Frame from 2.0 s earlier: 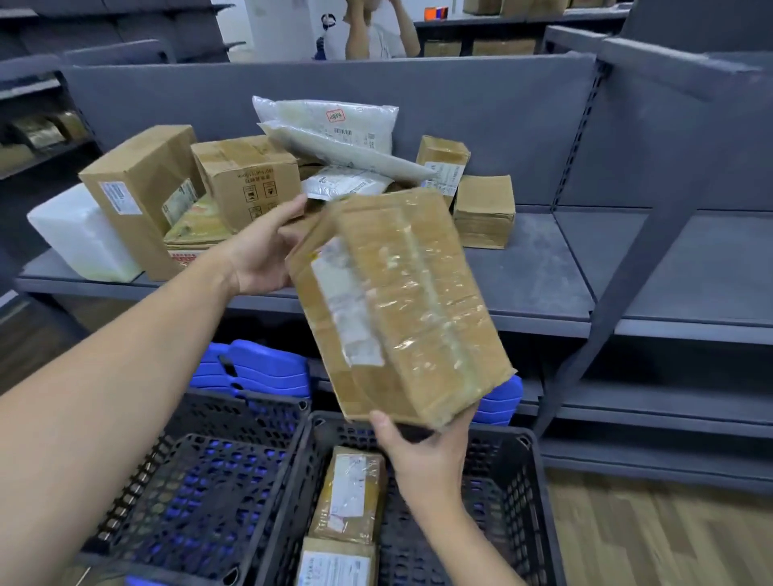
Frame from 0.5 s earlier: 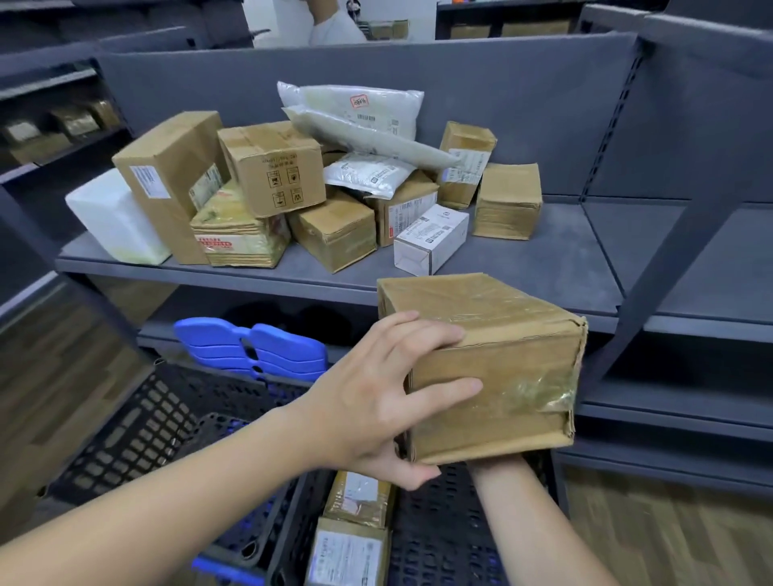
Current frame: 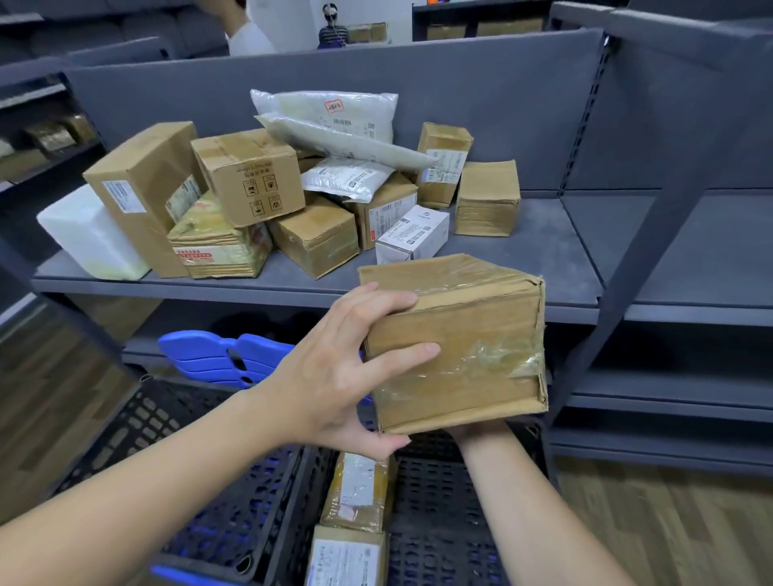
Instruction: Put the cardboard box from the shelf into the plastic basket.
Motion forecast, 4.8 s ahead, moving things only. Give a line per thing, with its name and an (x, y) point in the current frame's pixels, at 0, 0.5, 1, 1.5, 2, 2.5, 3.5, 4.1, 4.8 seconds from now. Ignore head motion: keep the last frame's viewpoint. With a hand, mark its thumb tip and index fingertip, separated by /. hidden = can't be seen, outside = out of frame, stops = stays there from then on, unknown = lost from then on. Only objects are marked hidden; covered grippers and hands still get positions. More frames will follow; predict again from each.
large taped cardboard box marked 69: (457, 344) (431, 300) (393, 317) (354, 297) (383, 267) (390, 316) (436, 466) (446, 504) (427, 502)
left hand: (417, 423)/(429, 331) (395, 378)/(401, 279) (294, 223)/(340, 275) (327, 330)/(343, 351) (312, 280)/(327, 290) (340, 307)/(356, 317) (404, 443)/(410, 462) (425, 527)/(411, 462) (401, 549)/(401, 473)

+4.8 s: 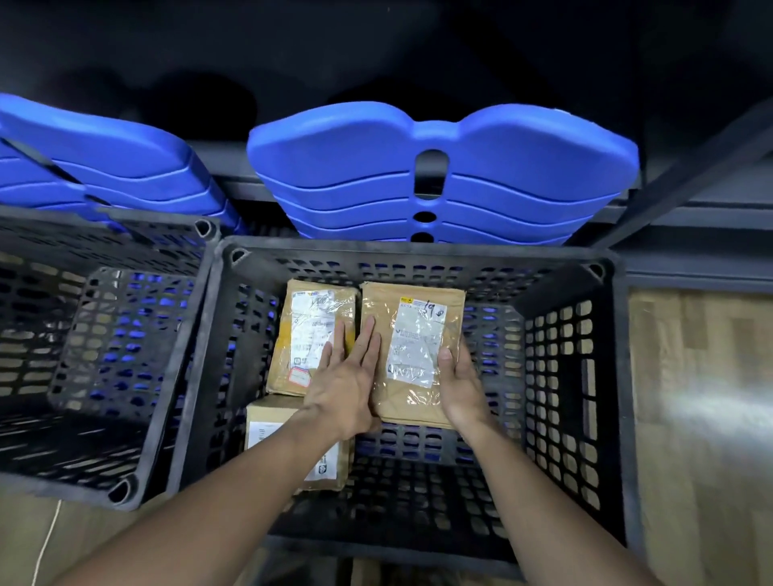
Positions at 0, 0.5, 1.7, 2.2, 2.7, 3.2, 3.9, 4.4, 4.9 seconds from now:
large taped cardboard box marked 69: (412, 353) (412, 351) (420, 333) stops
left hand: (374, 418)/(374, 328) (399, 388)/(372, 324) (189, 282)/(220, 186) outside unknown
right hand: (445, 345)/(454, 326) (415, 363)/(437, 322) (299, 229)/(341, 159) unknown

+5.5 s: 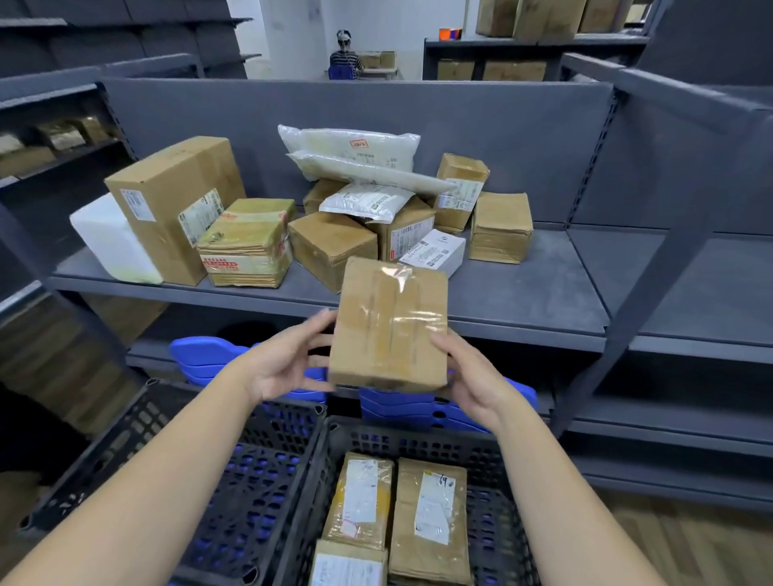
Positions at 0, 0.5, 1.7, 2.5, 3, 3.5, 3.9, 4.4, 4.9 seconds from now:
cube cardboard box with printed symbols: (390, 324) hidden (413, 295) (420, 331) (422, 328) (410, 332) (403, 328) (412, 332) (413, 309)
left hand: (338, 313)/(352, 318) (321, 303)/(344, 317) (366, 259)/(373, 266) (392, 339)/(367, 263) (423, 383)/(447, 322) (404, 399)/(439, 328) (390, 387)/(436, 343) (404, 286)/(366, 268) (349, 300)/(389, 363)

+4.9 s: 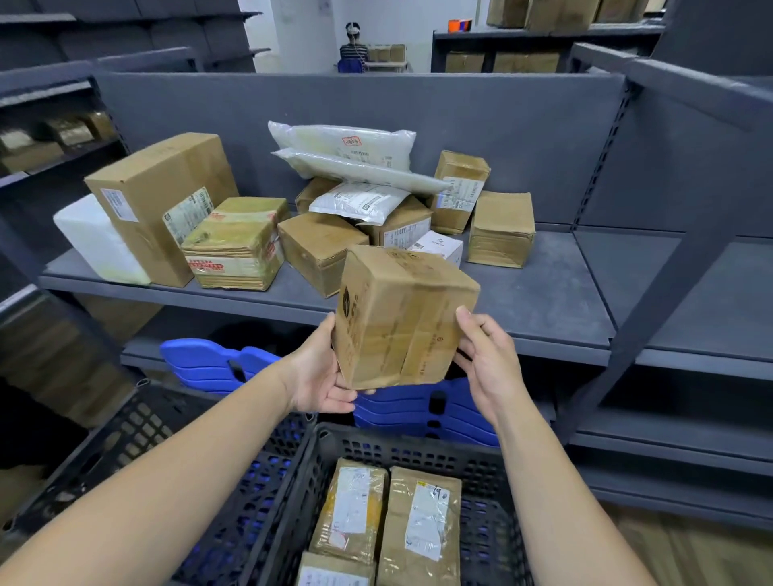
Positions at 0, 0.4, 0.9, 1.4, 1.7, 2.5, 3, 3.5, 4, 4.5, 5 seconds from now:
cube cardboard box with printed symbols: (403, 317) (403, 315) (405, 367) (407, 390) (390, 409) (363, 488) (347, 497) (345, 497) (348, 490) (339, 475) (339, 475)
left hand: (332, 308)/(374, 375) (341, 310)/(383, 367) (364, 310)/(368, 317) (372, 333)/(380, 320) (353, 360)/(370, 345) (347, 511)/(330, 441) (325, 514)/(337, 478) (327, 529)/(334, 456) (321, 533)/(334, 453) (343, 462)/(344, 458) (332, 381)/(334, 364)
right hand: (455, 311)/(453, 328) (451, 315)/(448, 326) (458, 342)/(435, 361) (447, 400)/(452, 355) (425, 414)/(436, 373) (373, 479)/(394, 466) (362, 474)/(385, 461) (358, 488)/(384, 458) (338, 539)/(362, 467) (361, 472)/(376, 459) (384, 399)/(404, 384)

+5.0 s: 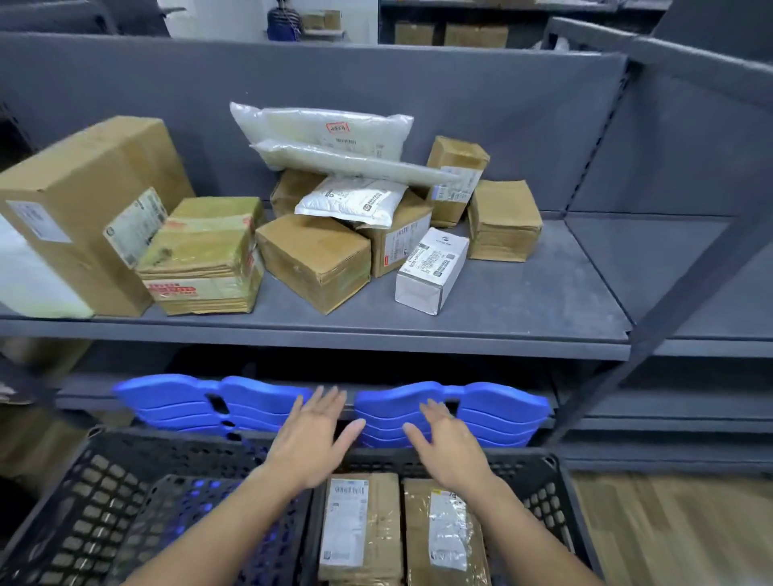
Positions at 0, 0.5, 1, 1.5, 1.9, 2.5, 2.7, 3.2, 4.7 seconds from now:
oblong brown cardboard box with shipping label: (314, 260) (314, 260) (314, 260) (321, 265) (337, 296) (348, 314) (368, 290) (338, 299) (382, 345)
left hand: (360, 419)/(341, 387) (346, 390)/(331, 351) (288, 261)/(268, 226) (293, 245)/(278, 227) (285, 255)/(288, 239) (308, 245)/(328, 230) (297, 254)/(320, 239) (309, 258)/(327, 250) (337, 321)/(368, 321)
right hand: (408, 422)/(422, 400) (393, 392)/(404, 366) (339, 265)/(370, 256) (333, 255)/(368, 250) (375, 285)/(379, 294) (416, 307)/(362, 338) (416, 304)/(363, 321) (355, 321)/(369, 301) (421, 367)/(420, 332)

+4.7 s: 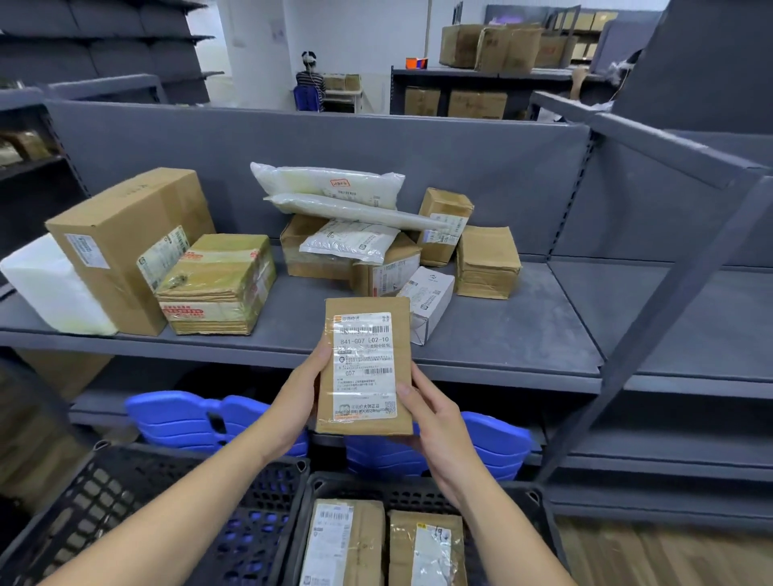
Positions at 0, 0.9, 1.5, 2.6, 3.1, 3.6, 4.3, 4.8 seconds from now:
oblong brown cardboard box with shipping label: (365, 366) (358, 415) (353, 404) (412, 347) (379, 363) (398, 354) (383, 357) (378, 349)
left hand: (326, 342)/(354, 345) (314, 404)/(345, 395) (278, 394)/(292, 374) (321, 412)/(338, 415) (351, 421)/(357, 425) (349, 369)/(371, 373) (353, 375)/(365, 368) (353, 406)/(351, 349)
right hand: (395, 385)/(398, 355) (392, 468)/(403, 406) (389, 445)/(376, 414) (369, 423)/(464, 368) (423, 426)/(440, 396) (385, 431)/(453, 377) (408, 401)/(411, 365) (432, 374)/(418, 356)

